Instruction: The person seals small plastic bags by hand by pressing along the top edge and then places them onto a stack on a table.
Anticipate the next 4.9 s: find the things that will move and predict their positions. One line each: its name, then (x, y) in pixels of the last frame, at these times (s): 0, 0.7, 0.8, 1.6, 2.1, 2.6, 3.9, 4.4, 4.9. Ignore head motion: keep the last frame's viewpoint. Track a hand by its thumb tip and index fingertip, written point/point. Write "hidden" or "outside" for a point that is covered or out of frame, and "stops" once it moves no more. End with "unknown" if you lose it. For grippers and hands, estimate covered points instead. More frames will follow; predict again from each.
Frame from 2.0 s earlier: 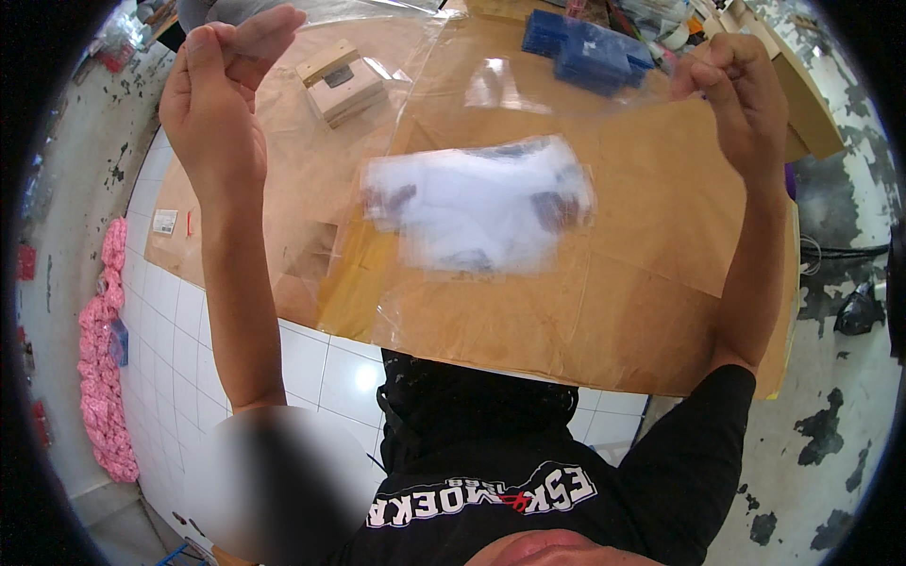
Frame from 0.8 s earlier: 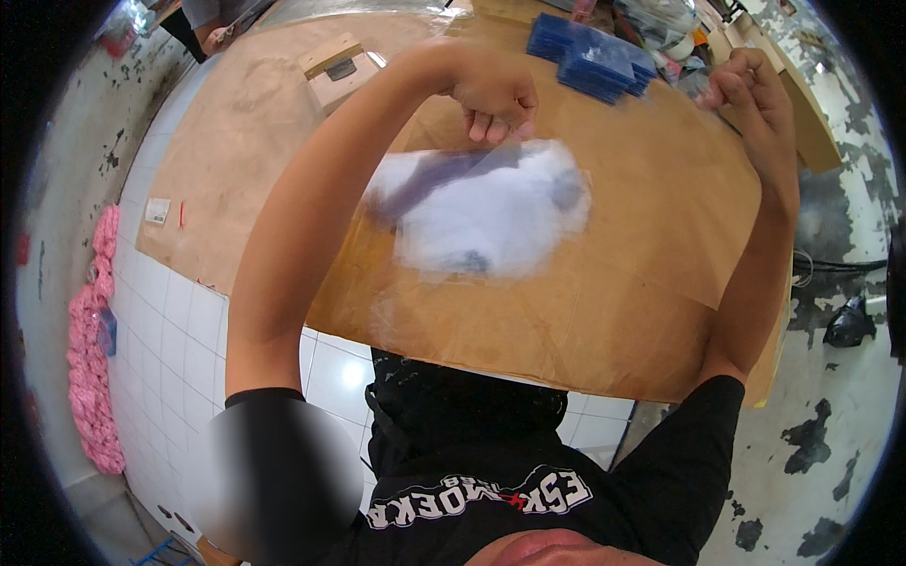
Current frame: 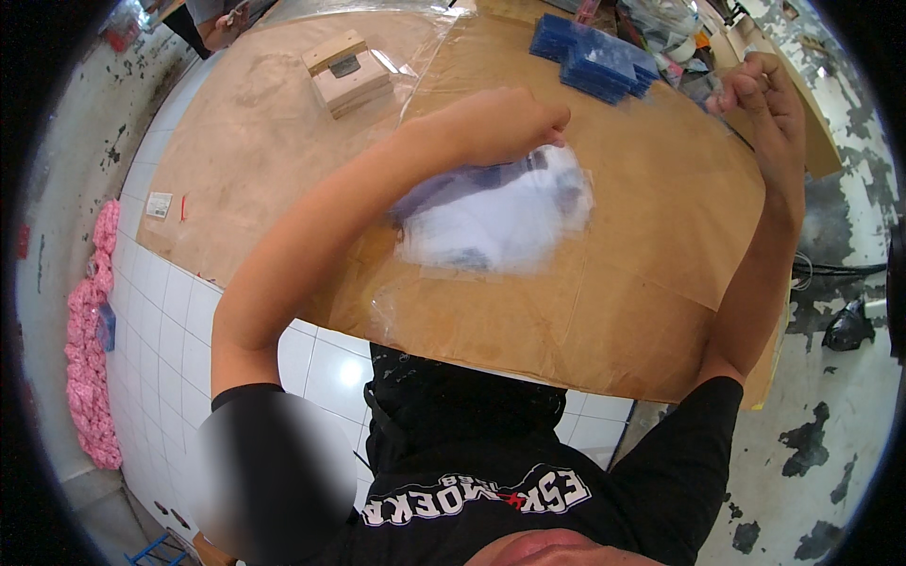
clear plastic bag: (704, 102) (573, 191) (554, 203) (512, 267) (525, 255) (528, 259) (145, 325) (390, 275) (386, 266)
clear slotted plastic card: hidden (478, 128) (478, 128) (478, 128) (478, 128) (478, 128) (478, 128) (478, 128) (447, 125)
left hand: (557, 141)/(542, 132) (556, 164)/(564, 176) (537, 189)/(548, 186) (511, 241)/(524, 240) (514, 234)/(529, 227) (513, 236)/(528, 228) (77, 287)/(109, 205) (358, 238)/(363, 256) (372, 225)/(382, 241)
right hand: (742, 79)/(736, 71) (593, 175)/(594, 164) (569, 186)/(574, 173) (537, 244)/(546, 214) (555, 218)/(556, 211) (560, 228)/(554, 218) (549, 128)/(554, 131) (496, 98)/(503, 98) (471, 121)/(446, 100)

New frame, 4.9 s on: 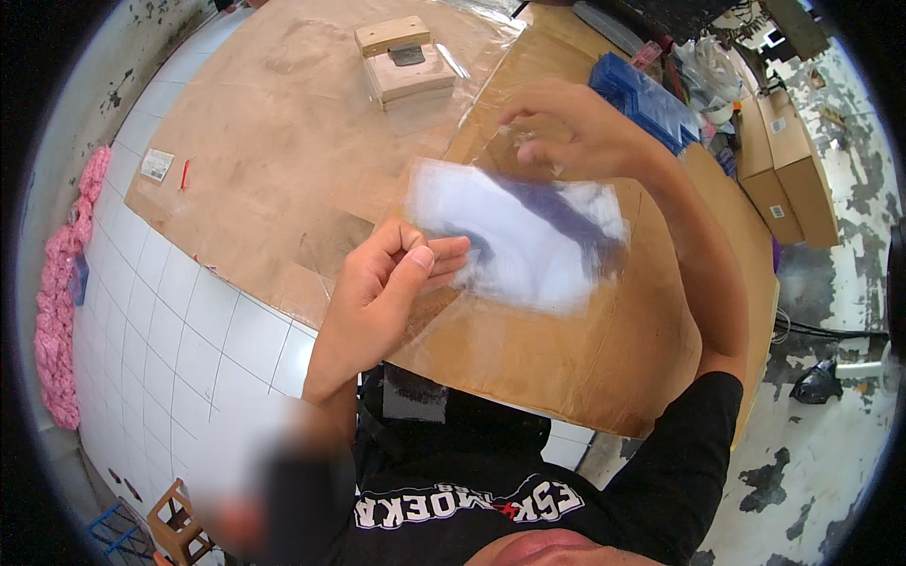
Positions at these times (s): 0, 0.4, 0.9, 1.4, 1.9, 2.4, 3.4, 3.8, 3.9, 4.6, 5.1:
clear plastic bag: (432, 290) (431, 294) (419, 299) (535, 263) (545, 238) hidden hidden hidden hidden hidden hidden
clear slotted plastic card: (512, 150) (470, 146) (420, 123) hidden hidden hidden hidden hidden hidden hidden hidden
blue-tinted clear plastic sleeve: hidden hidden hidden hidden hidden hidden (651, 116) (651, 116) (651, 116) (655, 115) (646, 91)
left hand: (426, 244)/(431, 262) (423, 246)/(432, 261) (399, 242)/(410, 258) (492, 274)/(486, 235) (491, 249)/(522, 164) (465, 258)/(513, 195) (532, 255)/(565, 205) (547, 252)/(552, 229) (543, 254)/(548, 232) (538, 251)/(543, 229) (501, 73)/(537, 85)
right hand: (530, 149)/(510, 120) (514, 183)/(476, 154) (562, 209)/(548, 159) (587, 258)/(579, 247) (603, 252)/(636, 161) (590, 290)/(580, 195) (653, 151)/(653, 109) (653, 136)/(655, 104) (657, 135)/(658, 108) (673, 107)/(669, 106) (655, 96)/(656, 90)

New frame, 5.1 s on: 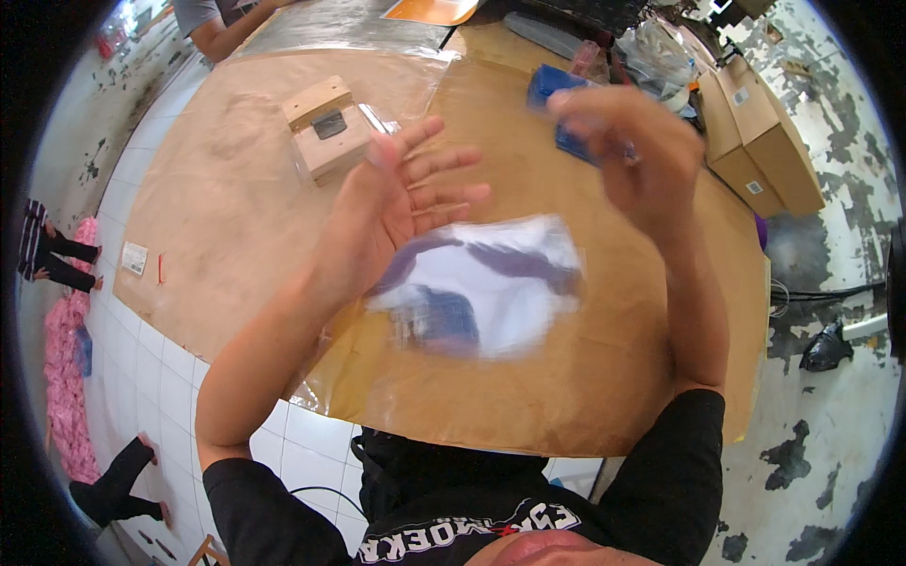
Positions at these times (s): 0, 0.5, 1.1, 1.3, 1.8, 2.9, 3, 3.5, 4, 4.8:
blue-tinted clear plastic sleeve: (573, 113) (475, 215) (484, 247) (484, 251) (480, 253) (481, 249) (480, 249) (470, 218) (490, 254) (494, 275)
left hand: (403, 144)/(456, 134) (474, 226)/(489, 190) (475, 252)/(492, 198) (478, 255)/(493, 198) (471, 268)/(489, 196) (474, 258)/(486, 195) (473, 260)/(485, 195) (472, 244)/(469, 200) (476, 244)/(479, 227) (477, 270)/(484, 263)
right hand: (582, 119)/(582, 111) (492, 213)/(495, 194) (491, 229)/(492, 215) (496, 235)/(492, 218) (511, 260)/(490, 226) (499, 244)/(484, 220) (501, 249)/(485, 224) (471, 221)/(475, 190) (509, 238)/(506, 222) (511, 269)/(515, 248)

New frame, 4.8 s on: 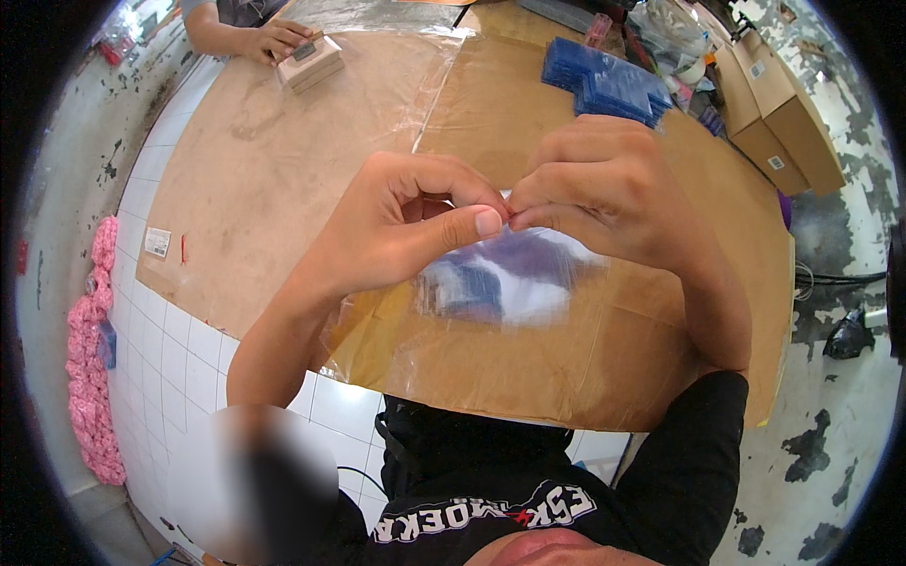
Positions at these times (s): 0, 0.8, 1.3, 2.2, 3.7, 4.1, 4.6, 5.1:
blue-tinted clear plastic sleeve: (510, 233) (510, 241) (508, 195) (511, 211) (509, 214) (508, 218) (508, 212) (519, 264)
left hand: (492, 225)/(499, 221) (498, 242)/(494, 237) (496, 207)/(500, 185) (480, 209)/(495, 181) (482, 217)/(494, 192) (483, 220)/(494, 196) (482, 207)/(489, 183) (500, 234)/(505, 238)
right hand: (527, 227)/(529, 205) (532, 237)/(531, 218) (529, 192)/(529, 170) (534, 190)/(526, 165) (535, 196)/(522, 167) (548, 213)/(523, 175) (522, 190)/(523, 167) (530, 250)/(526, 214)

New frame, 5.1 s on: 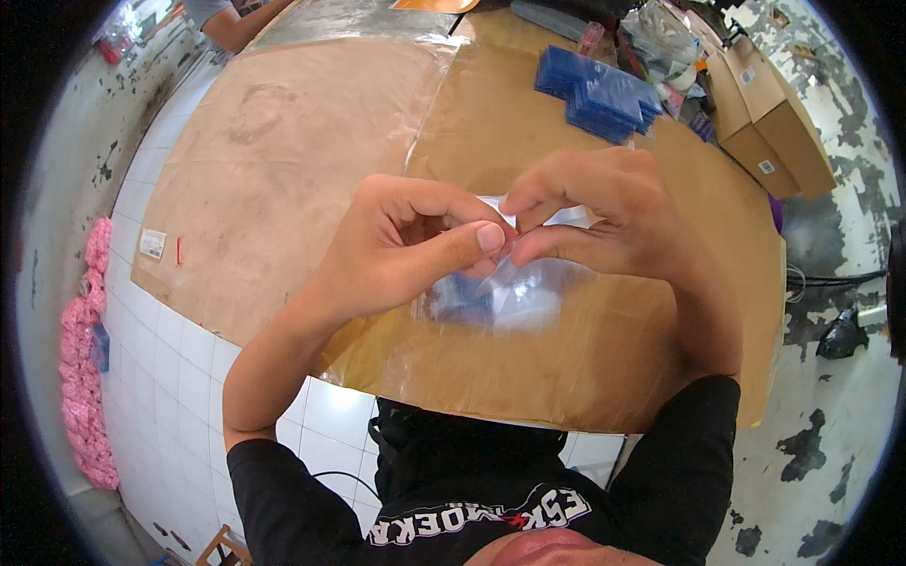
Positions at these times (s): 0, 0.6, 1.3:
blue-tinted clear plastic sleeve: (512, 266) (504, 269) (486, 240)
left hand: (495, 236)/(499, 241) (497, 248)/(496, 256) (471, 212)/(475, 223)
right hand: (524, 252)/(519, 217) (524, 270)/(523, 239) (503, 226)/(508, 215)

